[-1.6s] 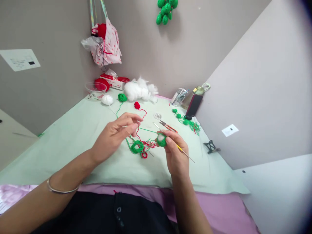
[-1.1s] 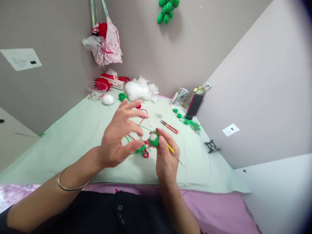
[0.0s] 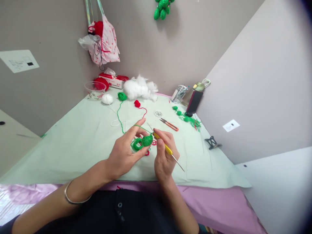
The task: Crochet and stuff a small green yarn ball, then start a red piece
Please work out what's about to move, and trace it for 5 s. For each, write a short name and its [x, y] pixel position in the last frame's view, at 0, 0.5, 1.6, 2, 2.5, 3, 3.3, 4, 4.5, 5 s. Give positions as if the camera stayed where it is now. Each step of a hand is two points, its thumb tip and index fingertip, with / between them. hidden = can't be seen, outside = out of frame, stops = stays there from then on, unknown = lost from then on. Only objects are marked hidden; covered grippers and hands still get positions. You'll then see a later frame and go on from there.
small green crocheted ball: [147, 140] [149, 146] [148, 153] [149, 151] [148, 151] [151, 154] [147, 149] [147, 155] [146, 155] [150, 154]
yellow-handled crochet hook: [167, 148] [173, 148] [182, 141] [168, 177] [187, 154] [171, 176] [185, 151] [175, 143] [181, 153] [176, 183]
loose green working yarn: [137, 142] [137, 143] [138, 143] [137, 143] [138, 141] [142, 147] [146, 138] [144, 142] [145, 141] [141, 141]
left hand: [147, 143]/[149, 127] [152, 153]/[147, 118] [149, 157]/[154, 127] [153, 156]/[151, 127] [150, 157]/[151, 128] [155, 159]/[156, 134] [148, 152]/[154, 135] [149, 160]/[155, 136] [150, 160]/[154, 136] [149, 151]/[156, 139]
right hand: [158, 139]/[154, 130] [162, 143]/[160, 137] [174, 143]/[163, 145] [157, 157]/[150, 152] [174, 149]/[167, 146] [158, 154]/[154, 149] [175, 147]/[169, 143] [168, 144]/[162, 146] [165, 153]/[156, 150] [157, 161]/[155, 157]

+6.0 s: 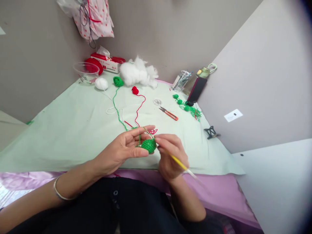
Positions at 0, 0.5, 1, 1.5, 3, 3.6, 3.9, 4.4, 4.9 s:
small green crocheted ball: [149, 146] [145, 147] [145, 148] [145, 145] [147, 146] [145, 143] [147, 150] [147, 145] [145, 152]
yellow-handled crochet hook: [178, 162] [186, 136] [178, 136] [173, 169] [177, 152] [186, 149] [182, 140] [177, 144] [171, 140]
left hand: [152, 152]/[156, 128] [147, 153]/[156, 131] [149, 155]/[156, 130] [151, 152]/[151, 126] [149, 149]/[154, 130] [144, 139]/[155, 130] [147, 146]/[158, 134] [149, 149]/[152, 121] [151, 157]/[154, 128]
right hand: [158, 147]/[155, 142] [178, 136]/[172, 138] [168, 137]/[161, 138] [155, 153]/[148, 149] [160, 142]/[153, 139] [170, 143]/[162, 139] [170, 142]/[162, 142] [164, 141]/[158, 138] [157, 141]/[152, 140]

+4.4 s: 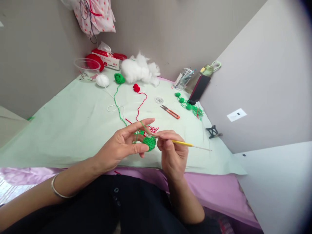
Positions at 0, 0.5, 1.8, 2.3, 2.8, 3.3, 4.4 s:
small green crocheted ball: [149, 143] [146, 150] [142, 140] [142, 144] [145, 141] [144, 145] [142, 148]
yellow-handled crochet hook: [179, 143] [174, 139] [158, 171] [181, 152] [156, 167] [181, 138] [172, 133]
left hand: [151, 147]/[154, 119] [153, 156]/[156, 126] [149, 142]/[148, 122] [147, 145]/[150, 124] [149, 143]/[150, 125] [145, 145]/[154, 132] [153, 158]/[155, 130]
right hand: [166, 139]/[161, 136] [159, 139]/[154, 139] [147, 151]/[137, 148] [163, 146]/[156, 142] [149, 148]/[143, 141] [173, 137]/[164, 138] [163, 136]/[156, 138]

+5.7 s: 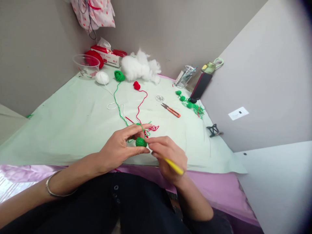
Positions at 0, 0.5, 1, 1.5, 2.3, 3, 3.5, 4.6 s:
yellow-handled crochet hook: [173, 165] [175, 165] [177, 136] [181, 143] [172, 135] [177, 138] [158, 171] [182, 138]
left hand: [151, 147]/[152, 126] [149, 139]/[153, 127] [147, 141]/[152, 125] [145, 135]/[153, 127] [151, 151]/[154, 126] [149, 151]/[153, 128] [146, 137]/[149, 123] [146, 134]/[157, 133]
right hand: [152, 152]/[145, 146] [155, 150]/[151, 144] [166, 136]/[157, 133] [167, 138]/[160, 135] [161, 136]/[156, 137] [162, 141]/[153, 142] [150, 147]/[143, 145] [169, 139]/[162, 138]

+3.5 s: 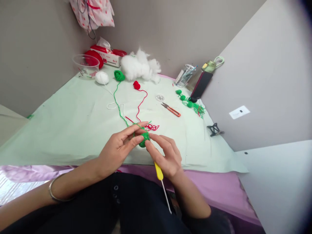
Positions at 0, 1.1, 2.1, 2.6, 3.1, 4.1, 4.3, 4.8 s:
small green crocheted ball: [144, 139] [140, 143] [142, 140] [141, 134] [142, 131] [139, 125] [140, 129] [143, 140]
yellow-handled crochet hook: [158, 170] [182, 137] [159, 131] [158, 122] [159, 117] [156, 117] [156, 117] [168, 131]
loose green working yarn: [138, 127] [139, 127] [146, 129] [147, 123] [138, 136] [137, 137] [135, 138] [139, 123]
left hand: [146, 137]/[149, 122] [146, 133]/[156, 133] [146, 143]/[158, 126] [143, 139]/[153, 128] [148, 133]/[155, 117] [146, 129]/[154, 116] [147, 130]/[152, 117] [150, 134]/[150, 112]
right hand: [150, 146]/[143, 145] [169, 138]/[162, 138] [150, 132]/[146, 127] [149, 128]/[148, 131] [149, 123]/[149, 127] [144, 121]/[144, 125] [146, 121]/[145, 125] [157, 136]/[153, 134]

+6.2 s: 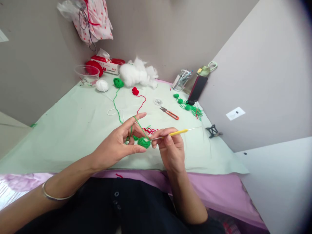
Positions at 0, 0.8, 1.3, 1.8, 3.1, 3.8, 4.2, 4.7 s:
yellow-handled crochet hook: [176, 133] [177, 145] [162, 173] [166, 173] [179, 141] [178, 140] [175, 141] [180, 139]
loose green working yarn: [135, 133] [135, 132] [137, 131] [139, 134] [142, 131] stops
left hand: [150, 147]/[146, 114] [146, 146]/[144, 115] [148, 136]/[145, 122] [150, 143]/[147, 123] [143, 133]/[155, 132] [148, 137]/[154, 125] [152, 150]/[148, 119] [151, 151]/[152, 123]
right hand: [167, 135]/[160, 137] [160, 144]/[154, 141] [151, 150]/[145, 148] [154, 148]/[149, 146] [166, 142]/[161, 141] [167, 141]/[161, 140] [161, 141]/[155, 140] [165, 142]/[157, 143]

